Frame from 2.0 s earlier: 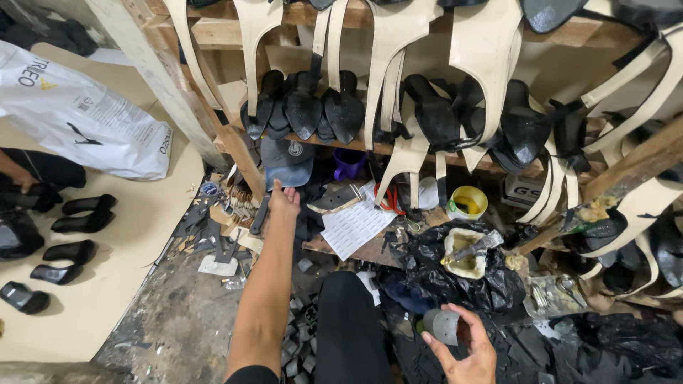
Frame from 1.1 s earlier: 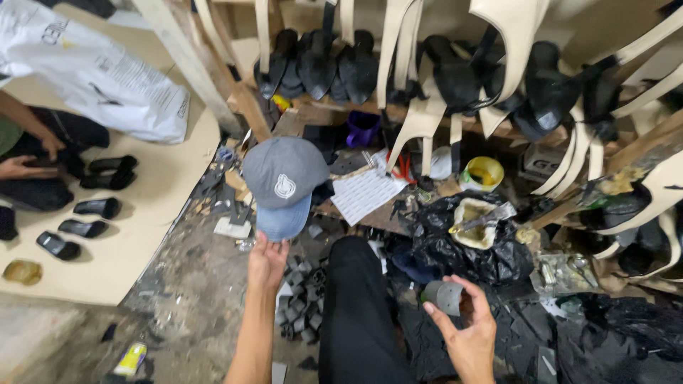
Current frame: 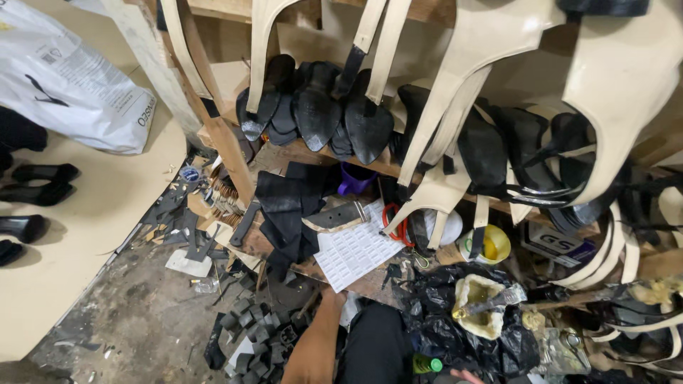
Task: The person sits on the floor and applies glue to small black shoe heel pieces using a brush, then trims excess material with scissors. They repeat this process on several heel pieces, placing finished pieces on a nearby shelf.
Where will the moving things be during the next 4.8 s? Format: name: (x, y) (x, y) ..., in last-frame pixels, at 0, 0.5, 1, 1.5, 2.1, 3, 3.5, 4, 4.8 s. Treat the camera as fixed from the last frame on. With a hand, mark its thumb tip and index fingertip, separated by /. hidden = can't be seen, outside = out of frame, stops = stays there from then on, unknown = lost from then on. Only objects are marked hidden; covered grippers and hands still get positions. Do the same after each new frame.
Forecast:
bunch of black fabric pieces: (288, 207) (288, 207) (288, 207) (288, 207) (288, 207) (220, 248) (269, 330) (345, 336) (345, 336)
dark grey shoe heel piece: (447, 382) (451, 375) (438, 356) (432, 366) (449, 375) outside outside outside outside
left hand: (326, 259)/(335, 254) (289, 254)/(311, 246) (317, 275)/(329, 280) (373, 189)/(351, 152) (360, 170)/(328, 158) (211, 250)/(191, 231) (255, 312)/(248, 305) (316, 301)/(323, 285) outside
right hand: outside/(467, 358) (437, 374)/(464, 346) (425, 360)/(452, 329) (415, 376)/(445, 345) (431, 376)/(460, 349) outside/(486, 372) outside outside outside

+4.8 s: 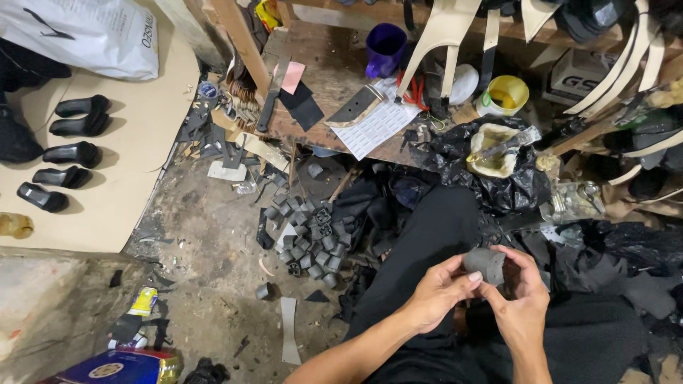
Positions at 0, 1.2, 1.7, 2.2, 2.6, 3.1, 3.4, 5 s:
bunch of black fabric pieces: (361, 209) (361, 209) (381, 193) (357, 218) (397, 159) (330, 12) (298, 50) outside
dark grey shoe heel piece: (485, 266) (529, 302) (488, 248) (413, 206) (424, 189) (439, 85) (419, 103) hidden
left hand: (476, 276)/(485, 260) (384, 214)/(372, 201) (384, 210)/(368, 199) (336, 225)/(341, 216) (388, 189)/(386, 162) (396, 155)/(359, 71) (366, 130)/(347, 91) outside
right hand: (479, 281)/(498, 249) (519, 309)/(550, 291) (476, 260)/(504, 236) (408, 224)/(414, 189) (410, 213)/(427, 168) (408, 119)/(446, 47) (396, 125)/(415, 62) unknown

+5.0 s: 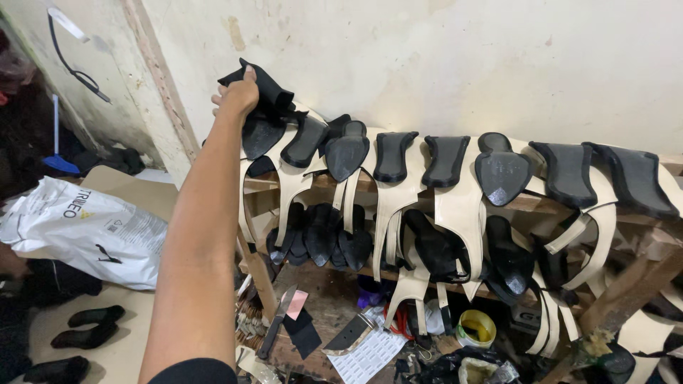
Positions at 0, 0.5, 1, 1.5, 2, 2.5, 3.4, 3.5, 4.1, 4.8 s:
bunch of black fabric pieces: (261, 92) (249, 100) (259, 107) hidden hidden hidden hidden hidden hidden hidden
left hand: (257, 60)/(238, 79) (276, 63)/(274, 73) (244, 69)/(238, 53) outside outside outside outside outside outside outside

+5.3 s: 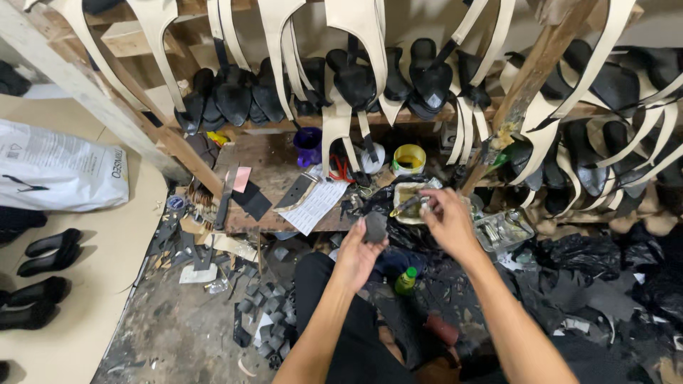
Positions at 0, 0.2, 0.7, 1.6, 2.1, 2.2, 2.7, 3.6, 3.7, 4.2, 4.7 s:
dark grey shoe heel piece: (375, 227) (373, 207) (374, 204) (378, 211) (372, 248) (375, 262) (382, 290) (378, 291) (381, 287) (419, 255) (414, 256)
glue brush with yellow-tipped handle: (414, 199) (412, 202) (439, 184) (452, 176) (452, 191) (445, 196) (433, 206) (454, 228) (482, 228) (511, 264) (499, 261)
left hand: (358, 222)/(372, 218) (359, 198)/(376, 198) (357, 192)/(378, 193) (358, 201)/(375, 201) (355, 245)/(367, 234) (362, 259)/(370, 247) (371, 290)/(376, 278) (366, 287)/(374, 276) (371, 286)/(377, 273) (414, 267)/(408, 234) (416, 277)/(404, 237)
right hand: (423, 213)/(422, 193) (427, 203)/(413, 188) (432, 180)/(429, 169) (441, 178)/(438, 168) (434, 197)/(438, 189) (433, 201)/(435, 193) (418, 211)/(419, 206) (443, 232)/(449, 229) (468, 231)/(466, 225) (475, 264)/(476, 253) (463, 258)/(465, 249)

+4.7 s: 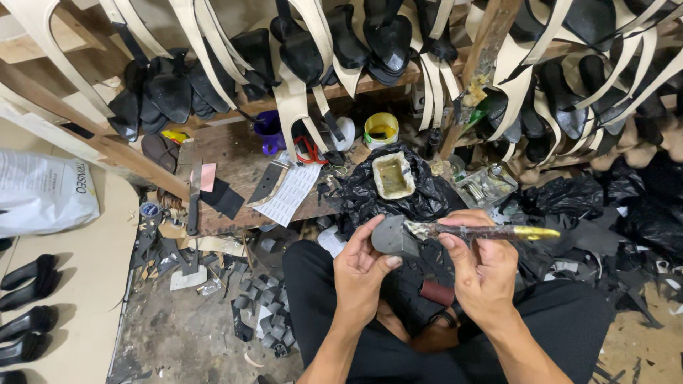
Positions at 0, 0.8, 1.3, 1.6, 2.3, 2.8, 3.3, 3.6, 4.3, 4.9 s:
dark grey shoe heel piece: (395, 237) (400, 240) (399, 245) (380, 231) (358, 235) (326, 258) (294, 258) (255, 264) (235, 270) (250, 277)
glue brush with yellow-tipped handle: (482, 231) (476, 228) (452, 290) (449, 281) (481, 227) (415, 167) (394, 176) stops
red-handled scissors: (308, 149) (308, 149) (308, 149) (308, 149) (308, 149) (308, 149) (308, 149) (308, 149) (293, 147) (295, 147)
left hand: (399, 259)/(382, 218) (391, 254)/(392, 219) (372, 249)/(397, 222) (360, 234)/(377, 221) (342, 240)/(350, 235) (311, 268)/(322, 245) (281, 268)/(287, 249) (245, 277)/(250, 262) (222, 283)/(233, 274) (233, 293)/(247, 268)
right hand: (444, 234)/(446, 225) (442, 251)/(436, 241) (427, 273)/(419, 260) (425, 272)/(428, 256) (446, 224)/(447, 211) (409, 173)/(410, 169) (334, 217)/(333, 209) (290, 207)/(285, 201) (300, 151)/(300, 142) (296, 144)/(302, 139)

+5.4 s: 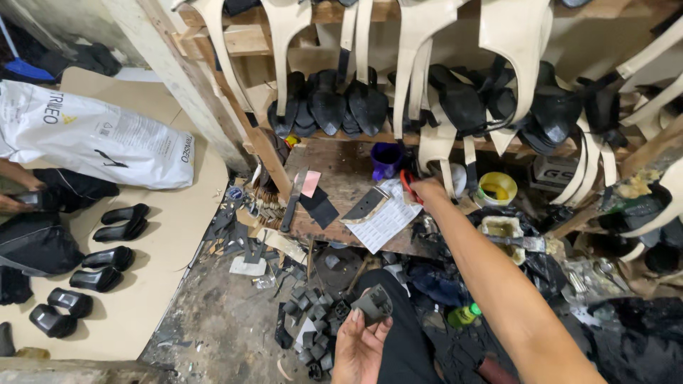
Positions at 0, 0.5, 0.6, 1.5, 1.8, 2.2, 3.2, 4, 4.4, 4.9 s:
dark grey shoe heel piece: (372, 305) (381, 296) (395, 294) (496, 314) (498, 315) (494, 306) (492, 304) (490, 306) (485, 307) (489, 314)
red-handled scissors: (411, 185) (447, 305) (474, 343) (536, 383) outside (551, 383) (540, 383) (542, 382) (547, 379) outside
left hand: (354, 315)/(367, 292) (361, 300)/(383, 291) (372, 296)/(395, 292) (481, 306)/(495, 304) (480, 299)/(497, 307) (476, 302)/(491, 301) (491, 323)/(478, 288) (494, 330)/(477, 293) (478, 316)/(479, 290) (482, 321)/(485, 298)
right hand: (400, 178)/(404, 181) (435, 306)/(429, 311) (451, 346)/(457, 345) outside outside outside outside outside outside outside

